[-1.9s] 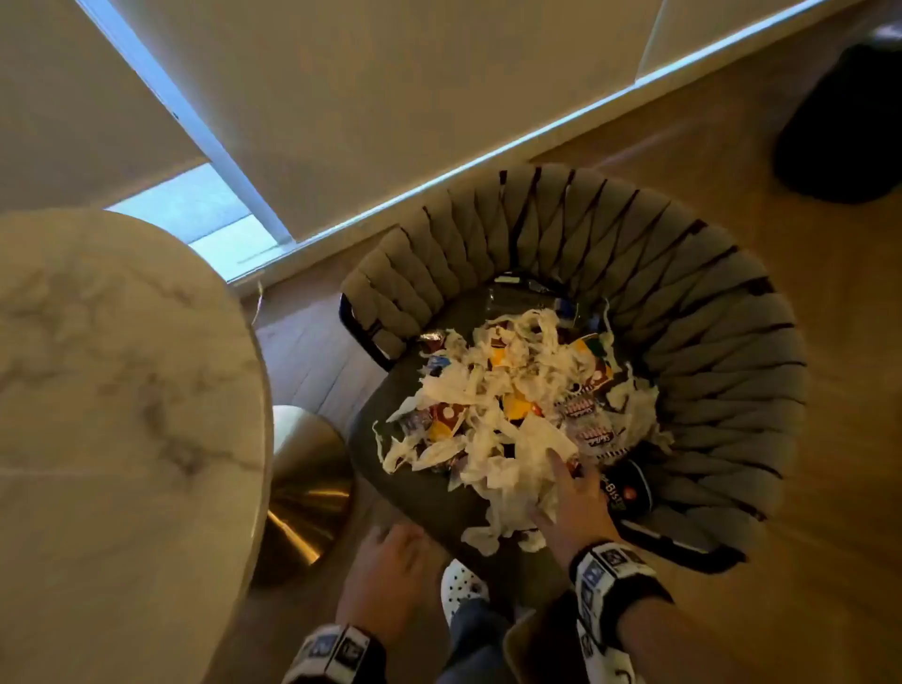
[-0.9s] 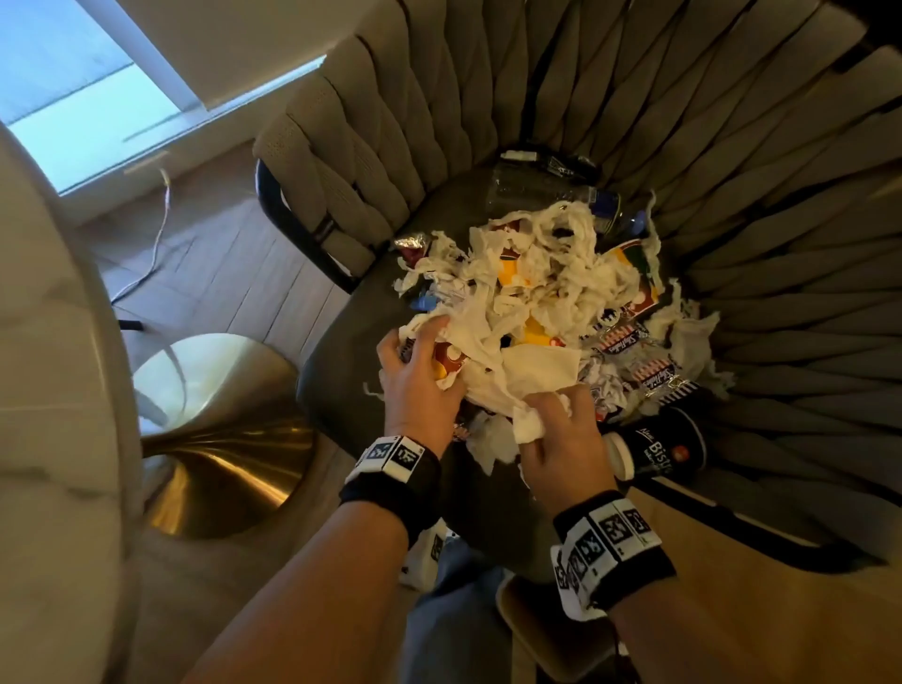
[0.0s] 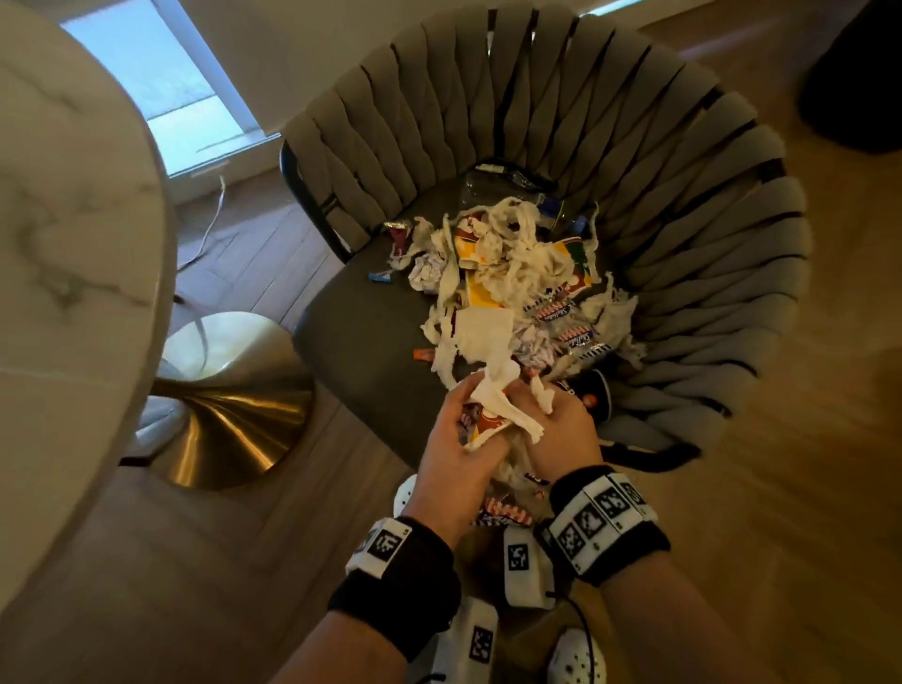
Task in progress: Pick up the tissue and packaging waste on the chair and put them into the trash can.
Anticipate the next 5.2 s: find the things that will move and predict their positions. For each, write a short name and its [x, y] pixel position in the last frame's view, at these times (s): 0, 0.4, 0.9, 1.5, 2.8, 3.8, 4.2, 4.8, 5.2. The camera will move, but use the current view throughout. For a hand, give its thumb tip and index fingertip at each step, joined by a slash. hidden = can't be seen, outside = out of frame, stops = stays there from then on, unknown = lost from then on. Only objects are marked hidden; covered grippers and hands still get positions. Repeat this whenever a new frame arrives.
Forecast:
bunch of tissues and red wrappers: [496, 409] [554, 592] [508, 559] [496, 554] [496, 554] [496, 554] [496, 554] hidden hidden
flat white napkin with tissue strips: [481, 334] [481, 334] [481, 334] [481, 334] [452, 337] [539, 555] [564, 661] [495, 560] [490, 546]
black Bistro paper cup: [589, 395] [589, 395] [589, 395] [589, 395] [542, 385] [609, 539] [628, 604] [528, 570] [509, 574]
left hand: [510, 436]/[492, 376] [578, 655]/[561, 583] [518, 585]/[494, 548] [500, 592]/[494, 575] [458, 335]/[435, 328] [542, 568]/[515, 530] [562, 673]/[545, 640] [523, 594]/[488, 552] [495, 599]/[497, 606]
right hand: [520, 381]/[499, 384] [577, 567]/[572, 598] [516, 558]/[522, 552] [548, 577]/[542, 583] [521, 399]/[560, 363] [592, 581]/[635, 518] [615, 638]/[651, 597] [527, 599]/[554, 558] [576, 618]/[579, 598]

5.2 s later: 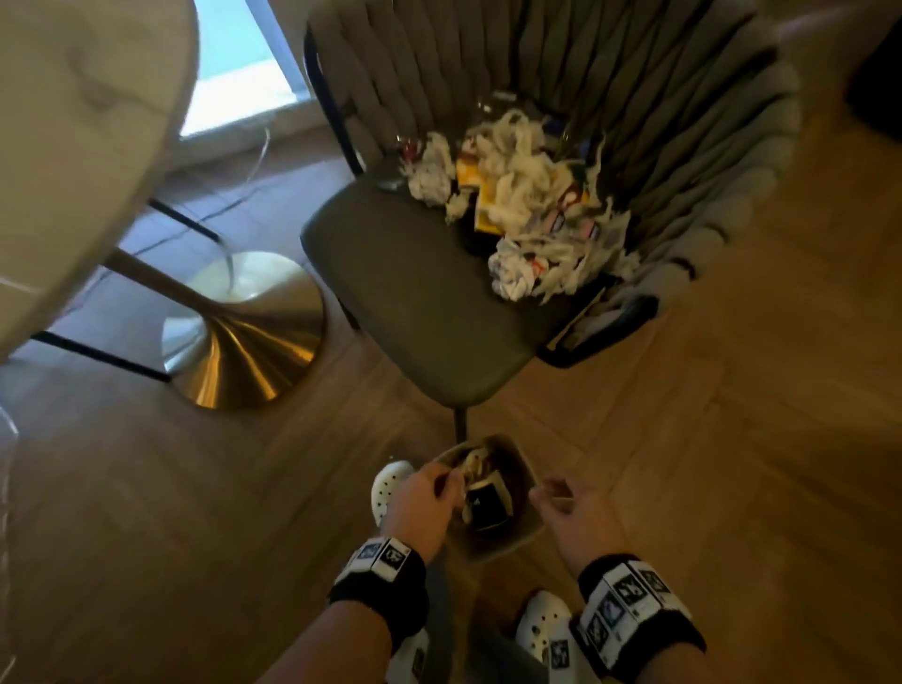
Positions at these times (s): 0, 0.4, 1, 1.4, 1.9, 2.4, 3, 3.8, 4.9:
crumpled paper wad with candy wrappers: [427, 171] [427, 171] [433, 162] [437, 202] [413, 228] [450, 251] [404, 221] [413, 248] [473, 435]
crumpled paper ball with striped wrapper: [514, 269] [514, 269] [501, 274] [509, 266] [519, 279] [521, 289] [534, 271] [550, 271] [549, 422]
left hand: [457, 473]/[458, 484] [434, 322]/[435, 335] [452, 165]/[421, 116] [448, 200]/[432, 182] [415, 223]/[399, 201] [448, 260]/[450, 227] [409, 211]/[405, 199] [417, 238]/[411, 229] [483, 434]/[481, 426]
right hand: [532, 492]/[540, 482] [509, 297]/[530, 279] [473, 263]/[493, 245] [482, 251]/[505, 239] [492, 266]/[524, 265] [505, 287]/[524, 267] [503, 263]/[533, 268] [529, 263]/[554, 260] [519, 425]/[535, 411]

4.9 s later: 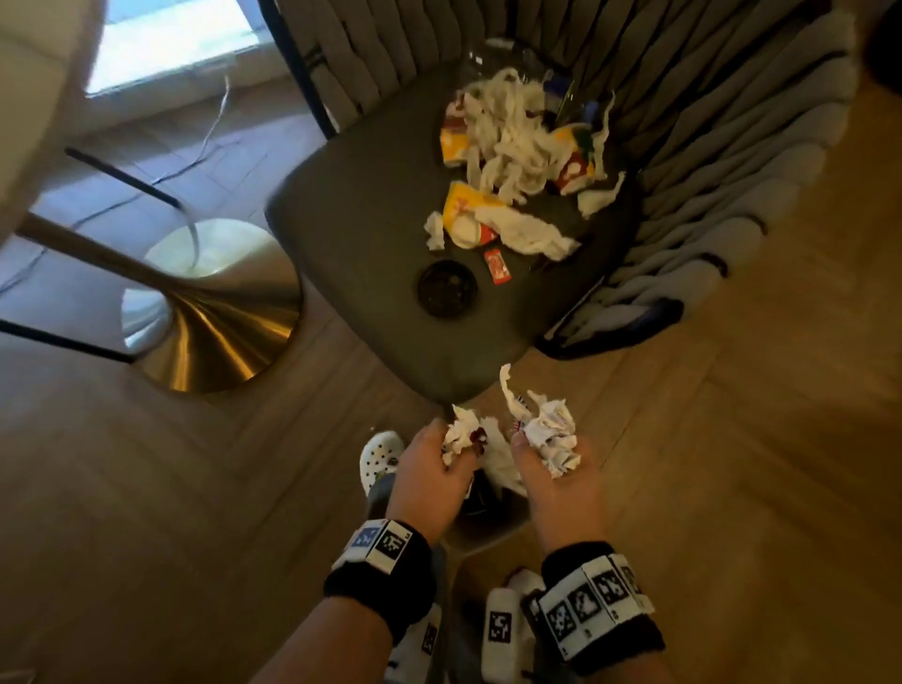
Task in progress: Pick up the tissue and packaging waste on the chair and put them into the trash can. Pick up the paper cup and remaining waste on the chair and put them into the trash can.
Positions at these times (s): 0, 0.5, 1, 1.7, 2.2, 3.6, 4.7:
crumpled paper wad with candy wrappers: [464, 436] [465, 454] hidden hidden hidden hidden hidden
crumpled paper ball with striped wrapper: [550, 432] [487, 475] [462, 471] [462, 471] [462, 471] [462, 471] hidden
black plastic cup lid: [447, 289] [447, 289] [447, 289] [440, 259] [478, 195] [364, 292] [461, 488]
flattened yellow paper cup: [469, 214] [469, 214] [469, 214] [469, 214] [472, 207] [398, 294] [468, 474]
long crumpled white tissue: [527, 233] [527, 233] [527, 233] [527, 233] [528, 234] [508, 266] [492, 471]
small red candy wrapper: [496, 265] [496, 265] [496, 265] [491, 262] [524, 256] hidden hidden
left hand: [475, 441]/[472, 430] [481, 460]/[451, 457] [460, 441]/[461, 450] [453, 282]/[447, 255] [483, 195]/[479, 216] [382, 299]/[372, 293] [474, 502]/[454, 486]
right hand: [517, 438]/[534, 419] [469, 485]/[503, 467] [513, 451]/[512, 461] [483, 257]/[491, 258] [513, 244]/[521, 253] [531, 290]/[534, 271] [485, 496]/[501, 482]

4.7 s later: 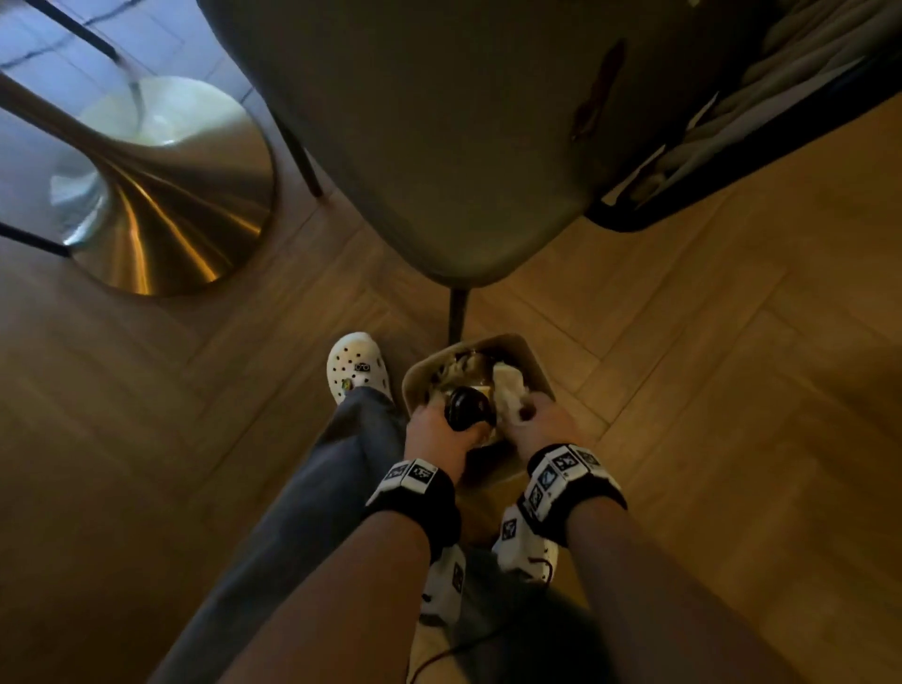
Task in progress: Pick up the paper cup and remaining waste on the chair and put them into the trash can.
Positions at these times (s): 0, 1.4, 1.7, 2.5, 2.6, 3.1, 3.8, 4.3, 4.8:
black plastic cup lid: [469, 409] hidden [525, 207] hidden hidden hidden hidden hidden hidden
flattened yellow paper cup: [479, 392] hidden hidden hidden hidden hidden [482, 213] hidden hidden
thin dark brown wrapper: [599, 90] [599, 113] [665, 54] [614, 25] [576, 36] [593, 64] [573, 96] [549, 369] hidden
clump of shredded white tissue: hidden outside outside outside outside outside [447, 51] [495, 351] [470, 388]
small twisted tissue piece: outside outside outside outside outside [613, 25] [567, 40] hidden hidden
left hand: [485, 426]/[459, 407] outside outside outside outside outside [437, 49]/outside [508, 360]/[503, 342] [489, 397]/[466, 381]
right hand: [500, 419]/[520, 405] [609, 63]/[616, 59] outside outside outside outside outside [537, 371]/[541, 357] [509, 414]/[513, 400]

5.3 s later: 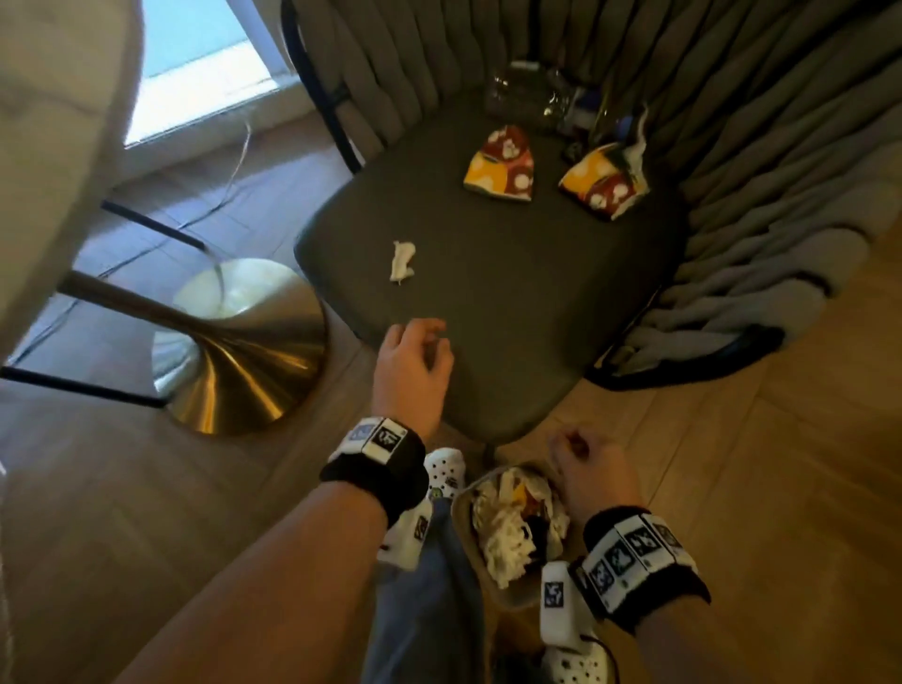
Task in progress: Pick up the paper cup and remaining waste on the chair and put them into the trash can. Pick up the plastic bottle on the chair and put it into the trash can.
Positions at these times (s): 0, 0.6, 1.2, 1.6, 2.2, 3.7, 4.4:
small white tissue scrap: [403, 261] [429, 223] hidden hidden hidden hidden hidden
flattened red and yellow paper cup: [500, 166] [500, 166] [501, 173] [460, 309] [495, 520] hidden hidden
flattened green, yellow and red paper cup: [605, 181] [599, 177] [566, 250] [541, 333] [553, 531] hidden hidden
clear plastic bottle with blue cap: [551, 103] [551, 103] [551, 103] [551, 103] hidden [560, 85] [543, 131]
small dark sachet: [574, 150] [574, 150] [574, 150] [574, 150] [574, 150] [573, 166] [599, 200]
left hand: [445, 343]/[443, 326] [430, 218]/[432, 207] [503, 184]/[503, 186] [458, 313]/[457, 294] [501, 538]/[482, 498] [526, 100]/[525, 52] [533, 150]/[523, 101]
right hand: [553, 430]/[550, 444] [593, 165]/[644, 120] [563, 227]/[597, 219] [535, 317]/[568, 306] [544, 538]/[563, 521] [572, 170]/[568, 165] [587, 193]/[585, 185]

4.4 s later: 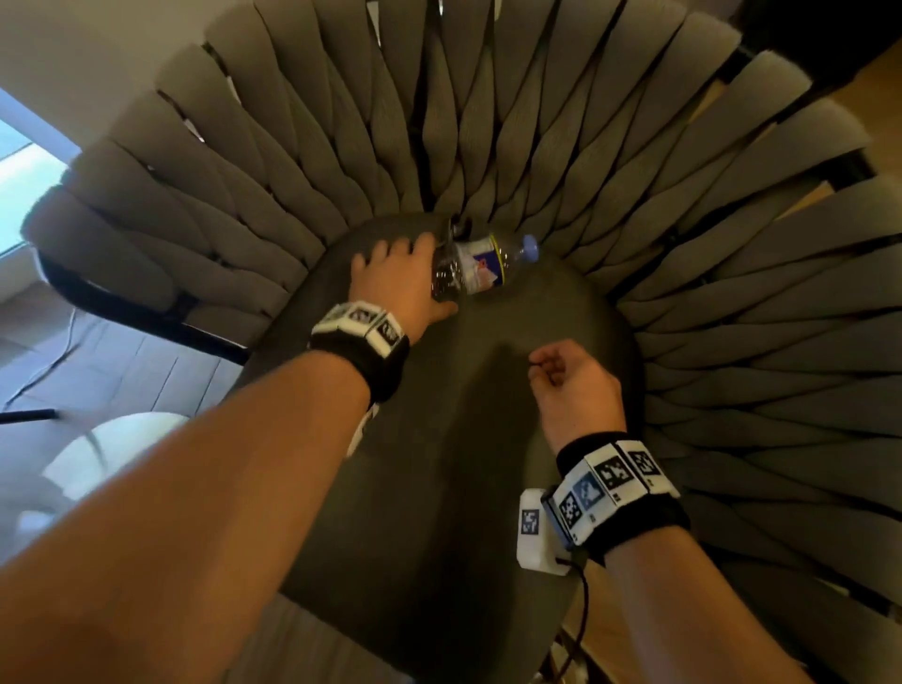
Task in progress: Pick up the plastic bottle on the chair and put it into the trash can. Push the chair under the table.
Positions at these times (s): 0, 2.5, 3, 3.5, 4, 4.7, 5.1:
clear plastic bottle with blue cap: [458, 268] outside stops

